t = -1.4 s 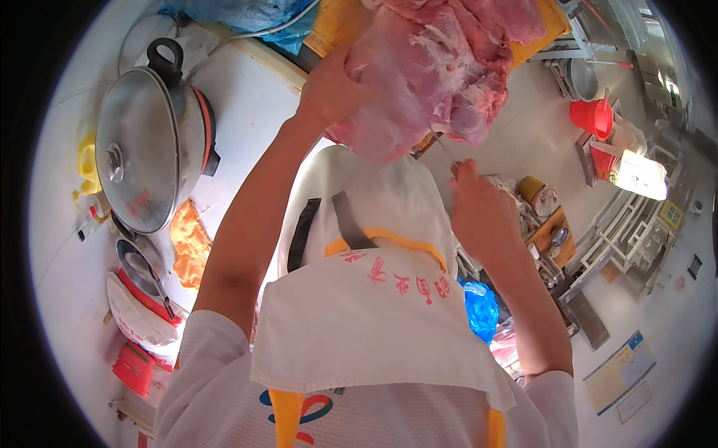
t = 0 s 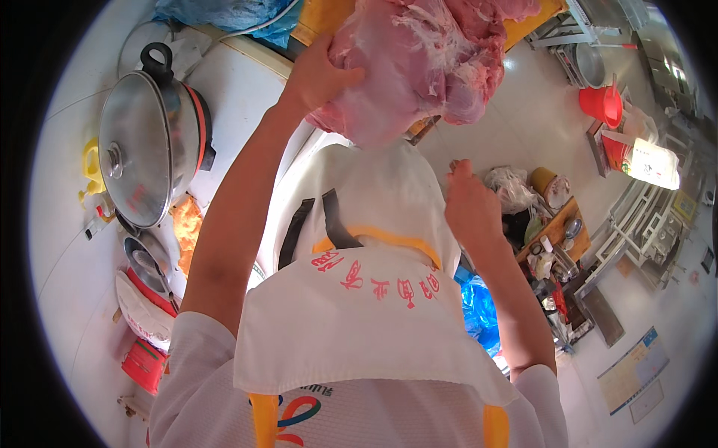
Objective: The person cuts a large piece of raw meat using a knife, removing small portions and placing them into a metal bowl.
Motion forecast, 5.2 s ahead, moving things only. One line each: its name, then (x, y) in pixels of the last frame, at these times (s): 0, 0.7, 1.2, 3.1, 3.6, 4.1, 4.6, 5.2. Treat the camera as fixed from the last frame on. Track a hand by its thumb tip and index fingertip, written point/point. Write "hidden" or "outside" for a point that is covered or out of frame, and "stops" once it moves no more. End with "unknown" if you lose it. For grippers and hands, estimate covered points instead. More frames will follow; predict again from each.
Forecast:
knife with yellow handle: hidden hidden (461, 162) (447, 122) (445, 117) (453, 120) (460, 133) (469, 149)
large slab of raw meat: (460, 28) (461, 24) (470, 26) (488, 66) (491, 64) (493, 64) (506, 55) (493, 65)
left hand: (362, 74)/(346, 43) (360, 74)/(344, 41) (411, 90)/(431, 63) (451, 73)/(458, 65) (458, 71)/(464, 66) (462, 71)/(468, 69) stops
right hand: (454, 187)/(457, 179) (455, 194)/(459, 186) (461, 199)/(472, 201) (456, 156)/(464, 159) (460, 149)/(469, 151) (465, 152)/(474, 156) (469, 154)/(478, 159) (478, 177)/(485, 181)

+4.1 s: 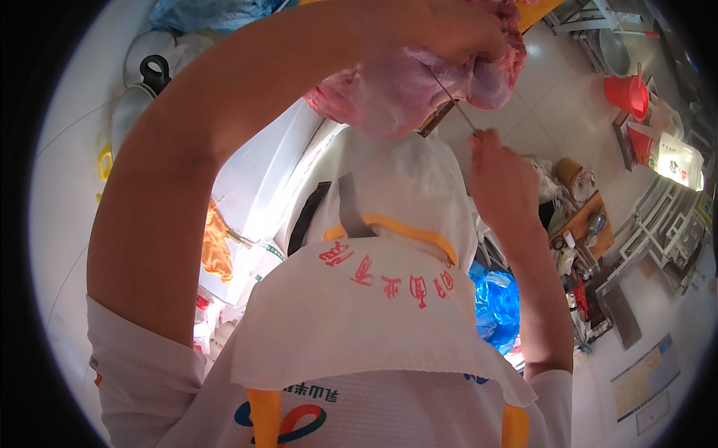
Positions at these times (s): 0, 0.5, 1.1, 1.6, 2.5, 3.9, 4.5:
knife with yellow handle: (461, 112) (470, 126) (480, 144) (471, 141) (480, 144) (470, 135) (480, 152)
large slab of raw meat: (503, 50) (516, 40) (502, 51) (504, 44) outside outside outside
left hand: (470, 60)/(477, 57) (477, 59)/(485, 58) (474, 56)/(481, 53) (474, 55)/(481, 52) (480, 51)/(490, 50) (360, 55)/(328, 17) (461, 70)/(429, 27)
right hand: (474, 147)/(486, 151) (479, 149)/(490, 154) (489, 173)/(497, 177) (483, 173)/(490, 177) (490, 181)/(498, 186) (481, 170)/(485, 170) (489, 193)/(488, 191)

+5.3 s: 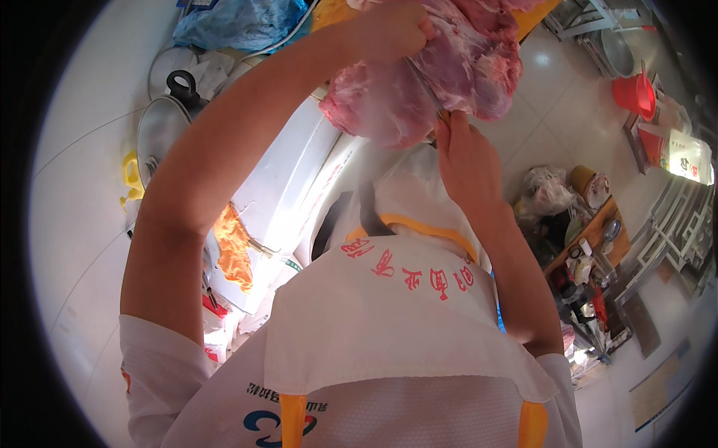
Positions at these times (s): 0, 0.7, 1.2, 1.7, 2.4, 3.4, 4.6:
knife with yellow handle: (432, 95) (443, 102) (435, 94) (427, 87) (426, 80) (529, 141) outside
large slab of raw meat: (477, 39) (476, 39) (448, 6) (452, 4) (451, 0) outside outside
left hand: (410, 42)/(415, 46) (410, 45)/(425, 41) (472, 85)/(445, 55) (488, 81)/(452, 45) (498, 78)/(452, 35) (436, 62)/(397, 38) (453, 26)/(401, 21)
right hand: (439, 126)/(452, 124) (454, 133)/(466, 140) (452, 168)/(462, 161) (434, 151)/(436, 130) (444, 146)/(445, 140) (531, 188)/(520, 185) outside

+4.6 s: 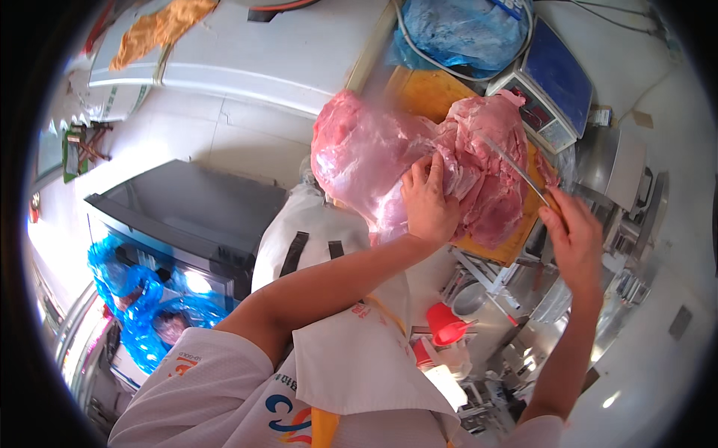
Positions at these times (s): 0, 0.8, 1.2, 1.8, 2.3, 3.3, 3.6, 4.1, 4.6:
knife with yellow handle: (527, 179) (441, 112) (452, 114) (453, 119) (464, 125) (487, 118) (470, 130) (495, 122) (457, 142)
large slab of raw meat: (480, 168) (477, 174) (477, 175) (475, 175) (476, 177) (475, 179) stops
left hand: (443, 196)/(440, 154) (459, 185)/(439, 150) (460, 184)/(441, 150) (463, 184)/(445, 154) (462, 187)/(448, 156) (465, 189)/(453, 161) stops
right hand: (547, 210)/(555, 187) (456, 88)/(459, 78) (476, 91)/(477, 81) (482, 97)/(481, 87) (493, 108)/(499, 101) (518, 115)/(514, 107) (499, 122)/(496, 111) (529, 129)/(523, 114) (485, 135)/(475, 121)

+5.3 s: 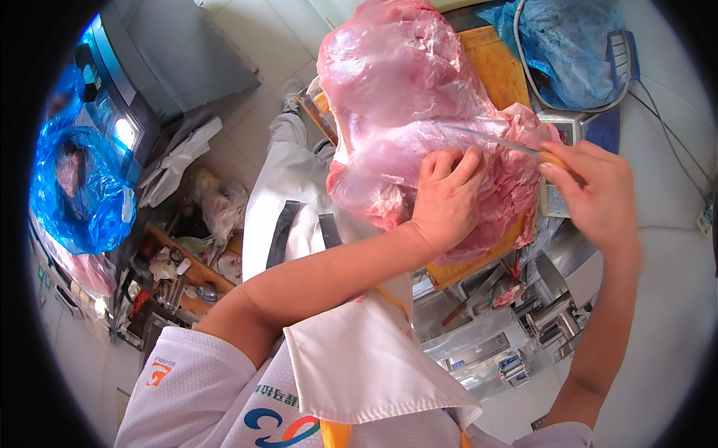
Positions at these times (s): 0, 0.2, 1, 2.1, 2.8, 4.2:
knife with yellow handle: (516, 147) (448, 136) (534, 147) (483, 138) (483, 140) (476, 147)
large slab of raw meat: (485, 188) (480, 204) (461, 184) (469, 188) (468, 190) (472, 196)
left hand: (474, 191)/(486, 156) (476, 197)/(488, 166) (439, 186)/(451, 136) (443, 189)/(446, 159) (443, 195)/(447, 162) (447, 200)/(452, 167)
right hand: (549, 170)/(549, 149) (490, 148)/(488, 133) (563, 170)/(565, 155) (518, 154)/(517, 133) (519, 160)/(516, 140) (514, 164)/(513, 145)

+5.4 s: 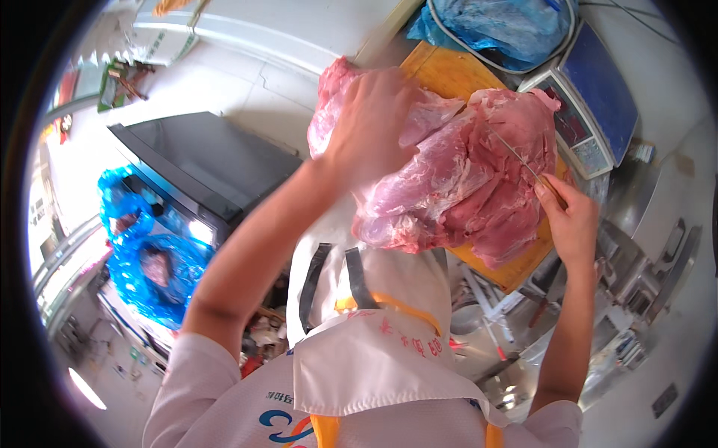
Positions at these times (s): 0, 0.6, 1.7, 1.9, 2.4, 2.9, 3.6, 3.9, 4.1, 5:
knife with yellow handle: (525, 166) (434, 184) (414, 149) (415, 151) (394, 156) (340, 199) (378, 169) (352, 189) (352, 186) (358, 186)
rounded pale pink chunk of meat: (359, 118) (372, 135) (361, 119) (358, 119) (357, 123) (352, 136) (341, 123) (332, 127) (336, 122) (348, 113)
left hand: (410, 144)/(421, 98) (375, 141)/(399, 115) (364, 118)/(370, 110) (354, 114)/(365, 108) (348, 114)/(365, 107) (328, 120)/(340, 107) (313, 106)/(323, 104) (319, 104)/(331, 105) (336, 102)/(344, 105) (335, 75)/(354, 94)
right hand: (540, 186)/(543, 181) (392, 197)/(422, 200) (384, 169)/(388, 183) (384, 167)/(386, 183) (367, 172)/(373, 186) (297, 228)/(306, 232) (345, 180)/(354, 190) (316, 208)/(322, 220) (321, 204)/(325, 218) (330, 204)/(337, 216)

